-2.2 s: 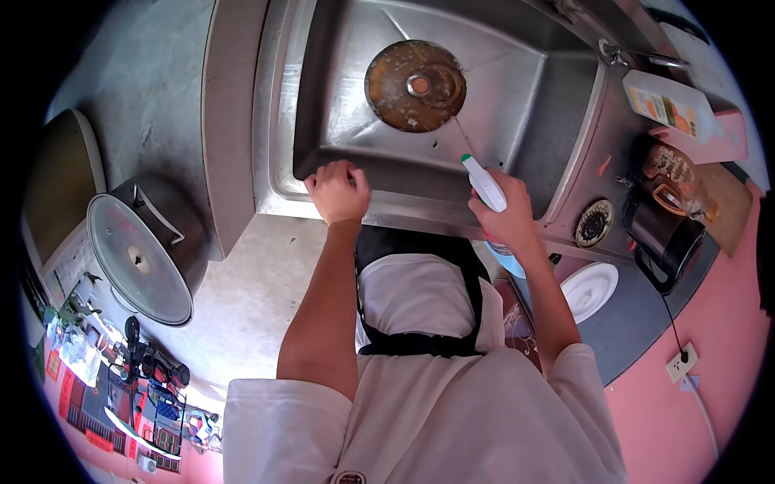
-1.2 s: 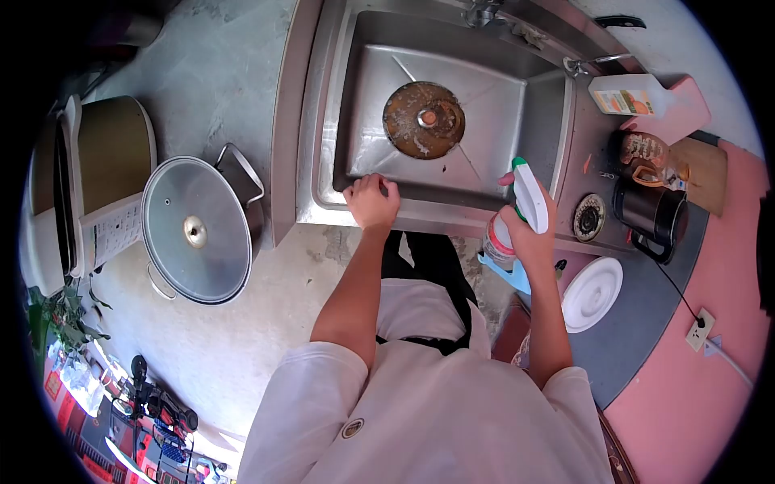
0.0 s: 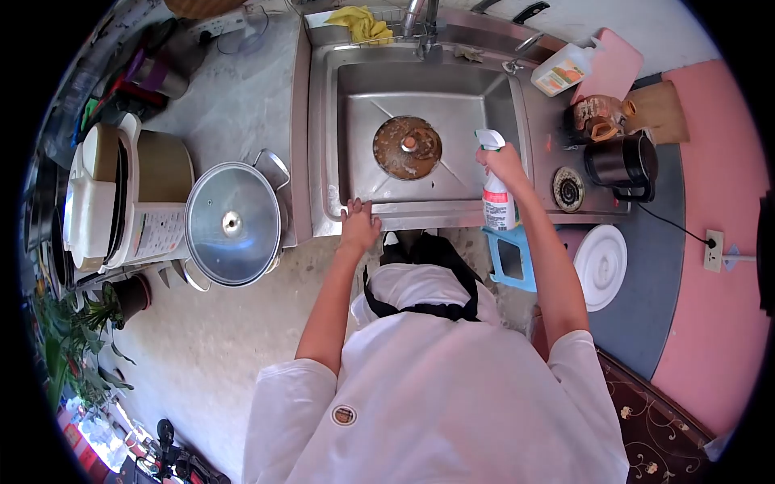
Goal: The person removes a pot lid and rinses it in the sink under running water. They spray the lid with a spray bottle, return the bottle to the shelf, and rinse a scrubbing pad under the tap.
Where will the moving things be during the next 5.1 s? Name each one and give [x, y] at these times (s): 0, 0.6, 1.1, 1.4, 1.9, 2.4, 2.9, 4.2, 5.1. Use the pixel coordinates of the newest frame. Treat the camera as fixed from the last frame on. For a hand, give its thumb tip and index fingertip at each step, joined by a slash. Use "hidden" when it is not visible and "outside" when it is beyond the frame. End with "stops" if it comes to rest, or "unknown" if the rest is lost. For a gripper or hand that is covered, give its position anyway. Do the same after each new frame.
white spray bottle with green nozzle: [495, 184] [480, 146] [474, 142] [472, 140] [493, 156] [502, 149] [519, 149] [542, 204] [528, 197]
left hand: [377, 220]/[368, 203] [365, 196]/[363, 198] [363, 199]/[363, 201] [362, 201]/[363, 202] [361, 201]/[364, 203] [362, 200]/[364, 202] [358, 201]/[360, 203] [364, 197]/[361, 200] [364, 196]/[366, 203]
right hand: [480, 155]/[482, 159] [461, 122]/[464, 127] [455, 123]/[458, 127] [454, 118]/[456, 122] [484, 138]/[480, 136] [499, 135]/[495, 127] [523, 129]/[525, 105] [551, 195]/[560, 171] [537, 207]/[550, 188]

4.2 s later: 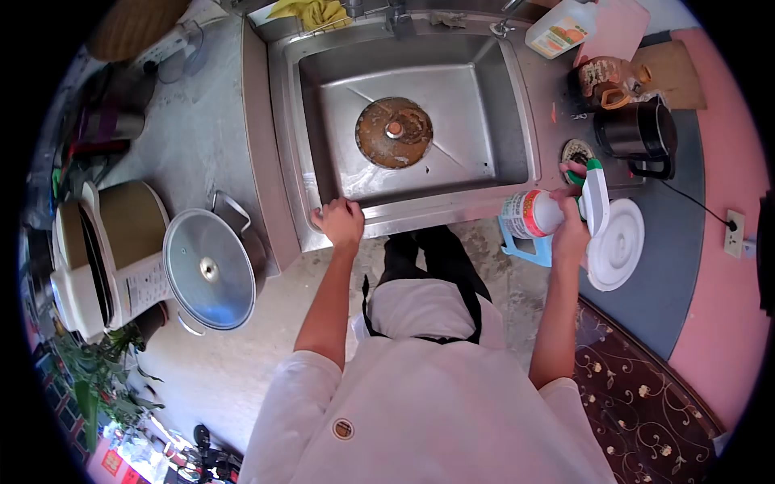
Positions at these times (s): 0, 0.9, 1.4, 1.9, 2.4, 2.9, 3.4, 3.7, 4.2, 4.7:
white spray bottle with green nozzle: [551, 209] [534, 184] [534, 183] [533, 181] [531, 178] [532, 187] [535, 190] [536, 190] [537, 191] [561, 198]
left hand: [348, 202]/[346, 205] [348, 202]/[352, 208] [347, 203]/[352, 209] [348, 202]/[352, 209] [348, 202]/[353, 207] [347, 202]/[350, 209] [345, 212]/[348, 214] [346, 211]/[348, 214] [345, 209]/[347, 212] [363, 191]/[360, 185]
right hand: [561, 198]/[572, 166] [545, 196]/[559, 173] [545, 198]/[553, 173] [543, 198]/[551, 172] [542, 190]/[550, 169] [550, 185]/[556, 163] [552, 185]/[556, 164] [554, 185]/[558, 164] [553, 188]/[559, 170] [569, 194]/[565, 164]

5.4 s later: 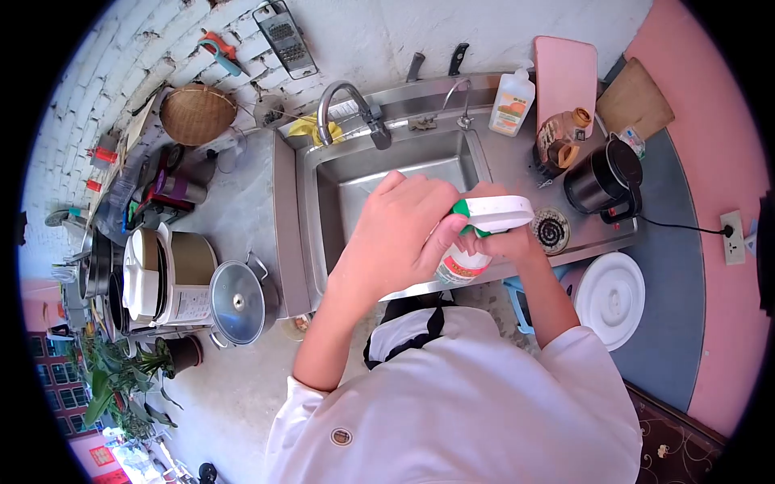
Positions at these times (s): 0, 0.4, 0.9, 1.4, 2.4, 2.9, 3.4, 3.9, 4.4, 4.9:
white spray bottle with green nozzle: [475, 242] [464, 239] [477, 244] [465, 264] [361, 298] [336, 315] [406, 331] [503, 310] [563, 326] [553, 313]
left hand: [467, 220]/[442, 216] [442, 206]/[419, 222] [448, 209]/[432, 260] [438, 278]/[425, 249] [317, 296]/[318, 308] [310, 311]/[308, 295] [374, 325]/[382, 304] [487, 260]/[489, 231] [527, 241]/[525, 211] [472, 210]/[467, 178]
right hand: [468, 246]/[460, 235] [461, 240]/[435, 222] [473, 246]/[453, 230] [452, 270]/[436, 254] [376, 298]/[353, 280] [346, 308]/[331, 289] [399, 308]/[389, 289] [514, 289]/[482, 246] [580, 276]/[525, 275] [551, 239]/[501, 232]

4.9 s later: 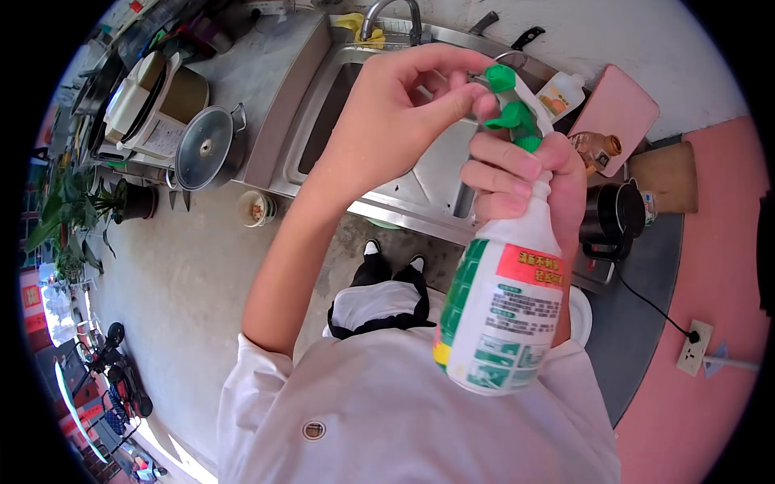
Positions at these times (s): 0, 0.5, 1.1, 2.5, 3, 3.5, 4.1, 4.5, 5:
white spray bottle with green nozzle: [509, 248] [428, 211] [391, 169] [371, 150] [352, 133] [362, 128] [373, 129] [397, 147] [389, 155]
left hand: [469, 95]/[478, 69] [312, 177]/[312, 177] [320, 180]/[321, 176] stops
right hand: [542, 152]/[490, 109] [413, 183]/[417, 179] [385, 149]/[390, 151] [366, 146]/[366, 146] [362, 123]/[363, 117] [369, 112]/[376, 115] [381, 117]/[384, 115] [399, 140]/[400, 137] [387, 149]/[387, 147]

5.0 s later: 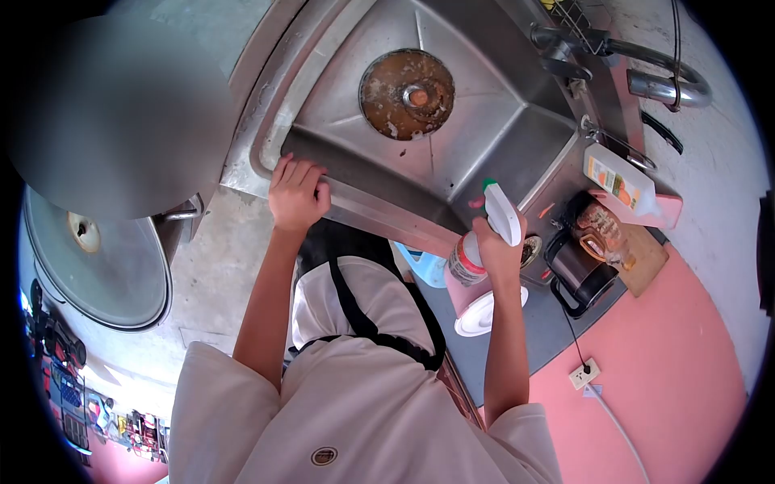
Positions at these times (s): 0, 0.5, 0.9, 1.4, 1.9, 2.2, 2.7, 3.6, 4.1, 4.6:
white spray bottle with green nozzle: [483, 240] [457, 243] [452, 236] [469, 226] hidden hidden hidden hidden hidden hidden
left hand: [317, 179]/[323, 173] [318, 180]/[322, 175] [318, 180]/[321, 176] [321, 180]/[321, 176] [327, 188]/[320, 178] [328, 191]/[320, 177] [329, 188]/[322, 176] [330, 191]/[325, 185] [317, 158]/[315, 163] [319, 160]/[317, 167]
right hand: [481, 220]/[478, 210] [447, 220]/[447, 214] [438, 205]/[439, 199] [457, 196]/[455, 184] unknown

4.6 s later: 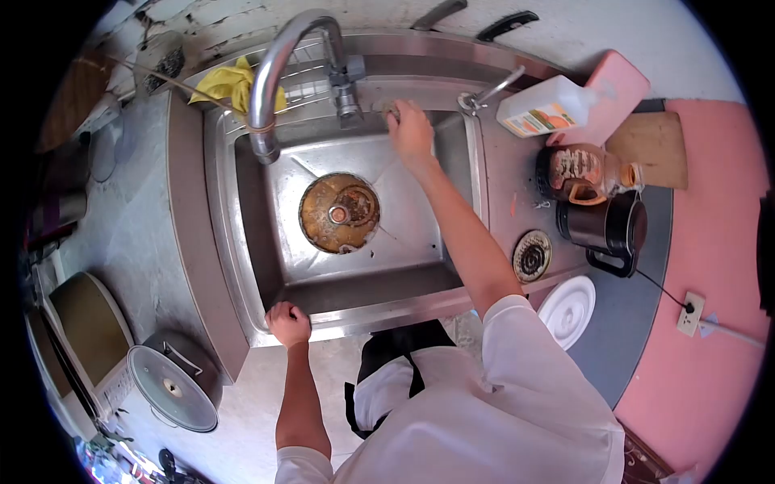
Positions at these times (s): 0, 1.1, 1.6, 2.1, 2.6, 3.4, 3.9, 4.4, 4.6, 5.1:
gray scrubbing pad: [391, 111] [428, 200] [418, 199] [430, 154] [435, 141] [440, 136] [420, 140] [426, 137] [429, 136] [434, 133]
thin gooseneck faucet: [496, 88] [496, 88] [496, 88] [500, 85] [498, 88] [479, 84] [472, 73] [471, 69] stops
left hand: [292, 308]/[294, 312] [350, 211]/[351, 202] [411, 186]/[411, 183] [419, 139]/[426, 136] [424, 127]/[431, 126] [428, 118]/[437, 120] [430, 124]/[421, 127] [400, 110]/[401, 128] [396, 105]/[393, 114] [437, 126]/[434, 121]
right hand: [390, 120]/[395, 112] [434, 163]/[426, 181] [419, 172]/[407, 181] [474, 106]/[483, 113] [477, 105]/[468, 118] [473, 103]/[482, 105] [472, 104]/[482, 105] [408, 111]/[390, 115] [419, 104]/[396, 104] [481, 109]/[477, 116]

